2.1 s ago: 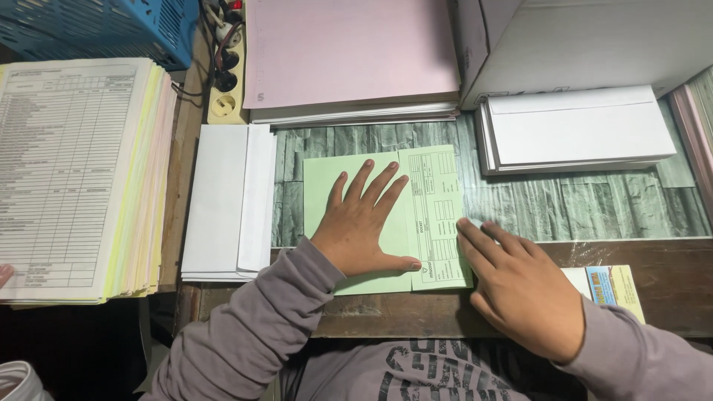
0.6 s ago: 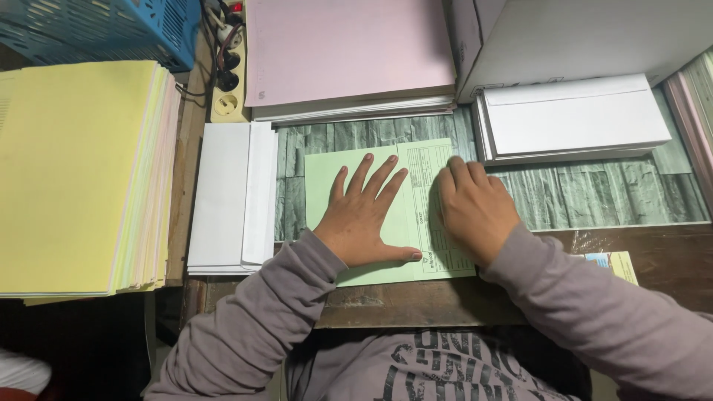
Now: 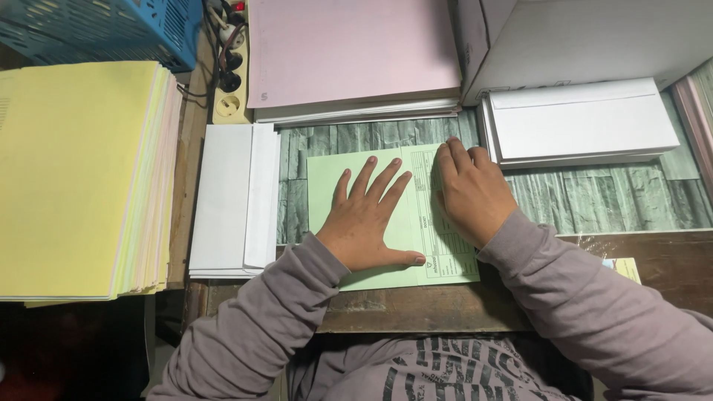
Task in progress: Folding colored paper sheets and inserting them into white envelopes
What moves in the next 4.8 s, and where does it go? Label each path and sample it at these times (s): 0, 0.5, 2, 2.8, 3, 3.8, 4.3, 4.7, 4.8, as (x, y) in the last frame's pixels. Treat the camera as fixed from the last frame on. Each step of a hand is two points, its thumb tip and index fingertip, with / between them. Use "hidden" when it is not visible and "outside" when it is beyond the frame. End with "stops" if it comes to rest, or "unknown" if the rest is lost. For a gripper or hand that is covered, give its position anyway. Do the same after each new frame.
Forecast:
green printed paper sheet: (392, 216) (397, 216) (436, 218) (411, 195) (409, 197) (388, 195) stops
left hand: (426, 263)/(407, 177) (428, 262)/(408, 170) (418, 236)/(410, 181) (407, 251)/(403, 184) (403, 240)/(395, 184) (385, 208)/(380, 158) (386, 223)/(383, 169) (385, 229)/(379, 170) (386, 235)/(379, 171)
right hand: (440, 190)/(445, 148) (449, 188)/(447, 125) (493, 206)/(483, 199) (443, 210)/(461, 131) (436, 213)/(430, 172) (425, 219)/(416, 168) (426, 220)/(416, 163) (424, 225)/(414, 165) (423, 229)/(413, 165)

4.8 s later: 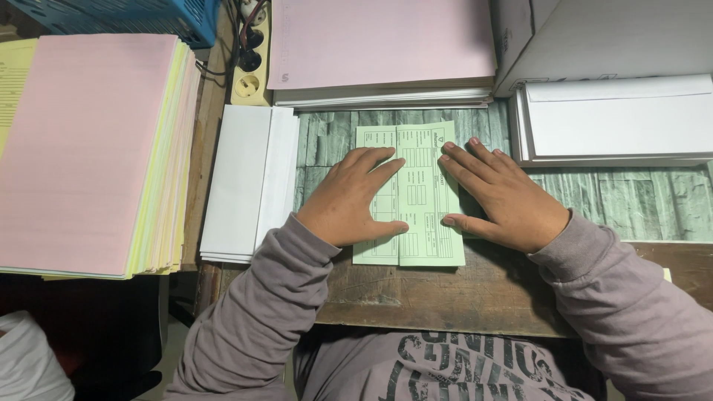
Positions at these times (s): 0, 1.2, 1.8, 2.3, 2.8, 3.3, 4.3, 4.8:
green printed paper sheet: (409, 193) (408, 193) (408, 196) (409, 195) (411, 192) (460, 125) (428, 198) (440, 197)
left hand: (406, 228)/(403, 161) (402, 233)/(401, 162) (411, 243)/(406, 158) (429, 232)/(410, 138) (429, 236)/(405, 132) (424, 171)/(376, 91) (401, 153)/(389, 134) (425, 201)/(429, 168)
right hand: (445, 224)/(439, 156) (499, 346)/(467, 306) (432, 207)/(425, 159) (433, 207)/(430, 158) (446, 195)/(475, 116) (487, 162)/(505, 115) (447, 223)/(443, 187) (455, 224)/(448, 184)

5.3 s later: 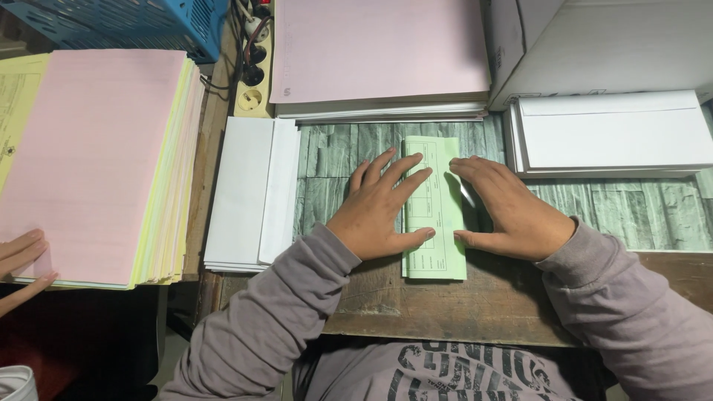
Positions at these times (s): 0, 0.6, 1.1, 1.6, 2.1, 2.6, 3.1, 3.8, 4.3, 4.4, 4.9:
left hand: (430, 231)/(430, 172) (432, 237)/(434, 177) (434, 238)/(435, 175) (436, 241)/(413, 152) (437, 242)/(414, 153) (422, 280)/(414, 201) (418, 373)/(401, 332) (474, 224)/(448, 149) (451, 221)/(447, 159) (449, 218)/(444, 157) (461, 223)/(453, 165)
right hand: (454, 236)/(448, 169) (448, 242)/(443, 181) (450, 252)/(444, 182) (445, 249)/(443, 184) (437, 240)/(435, 179) (446, 224)/(430, 188) (452, 226)/(430, 186) (457, 231)/(429, 187) (452, 222)/(434, 182) (484, 210)/(466, 177) (606, 173)/(604, 149)

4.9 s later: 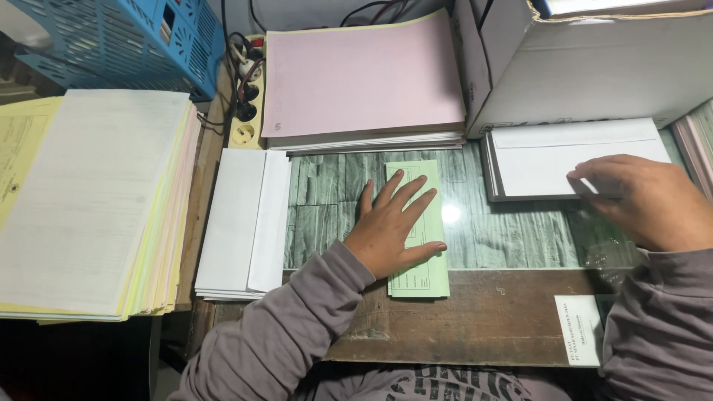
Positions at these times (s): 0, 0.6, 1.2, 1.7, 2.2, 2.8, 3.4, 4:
green printed paper sheet: (417, 228) (411, 293) (411, 293) (411, 293) (411, 293) (411, 293) (411, 293) (414, 247)
white envelope: (582, 157) (511, 167) (413, 181) (416, 209) (424, 177) (421, 200) (422, 195) (381, 164)
left hand: (443, 248)/(433, 193) (451, 256)/(441, 200) (394, 189)/(377, 248) (390, 175)/(402, 200) (393, 196)/(372, 156) (433, 243)/(362, 141) (422, 220)/(363, 138) (381, 180)/(338, 138)
right hand: (578, 197)/(573, 174) (529, 181)/(534, 185) (430, 211)/(419, 186) (431, 215)/(427, 159) (462, 181)/(441, 153) (432, 207)/(432, 187) (438, 203)/(439, 182) (438, 210)/(416, 204)

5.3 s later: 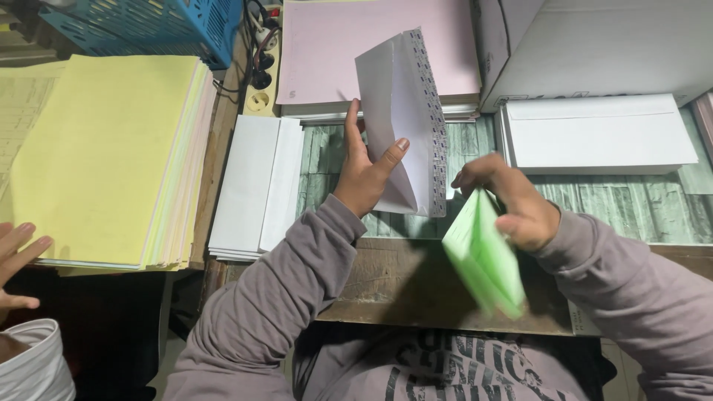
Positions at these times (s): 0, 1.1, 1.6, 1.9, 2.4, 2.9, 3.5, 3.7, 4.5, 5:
green printed paper sheet: (483, 252) (490, 135) (491, 149) (485, 145) (481, 152) (461, 156) hidden hidden hidden hidden
white envelope: (401, 125) (403, 129) (408, 130) (413, 126) (419, 134) (416, 152) (434, 169) (432, 169) (419, 160) (423, 150)
left hand: (409, 139)/(355, 94) (425, 163)/(349, 98) (430, 166)/(354, 94) (434, 172)/(360, 95) (439, 176)/(367, 94) (391, 146)/(389, 124) (433, 168)/(424, 138) (432, 172)/(418, 142) (434, 178)/(377, 104) (429, 205)/(411, 112)
right hand: (496, 224)/(457, 179) (468, 162)/(466, 141) (461, 176)/(459, 156) (474, 156)/(462, 157) (467, 167)/(463, 175) (478, 161)/(473, 136) (456, 176)/(438, 153) (458, 183)/(445, 159) (458, 180)/(432, 162) (463, 172)/(449, 132)

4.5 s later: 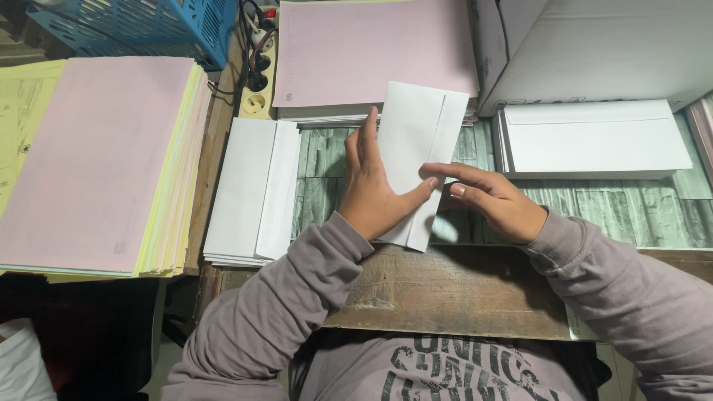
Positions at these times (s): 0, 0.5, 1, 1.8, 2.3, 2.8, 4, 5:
white envelope: (417, 166) (420, 156) (407, 196) (410, 209) (413, 206) (412, 186) (249, 185) (249, 185)
left hand: (431, 184)/(373, 109) (425, 210)/(407, 117) (447, 231)/(438, 168) (431, 223)/(419, 139) (430, 224)/(439, 135) (409, 237)/(425, 141) (370, 175)/(350, 151) (415, 90)/(421, 79)
right hand: (454, 185)/(428, 167) (459, 177)/(445, 137) (456, 174)/(444, 159) (449, 186)/(443, 140) (446, 173)/(447, 119) (487, 147)/(476, 118) (466, 151)/(437, 146) (460, 157)/(434, 164)

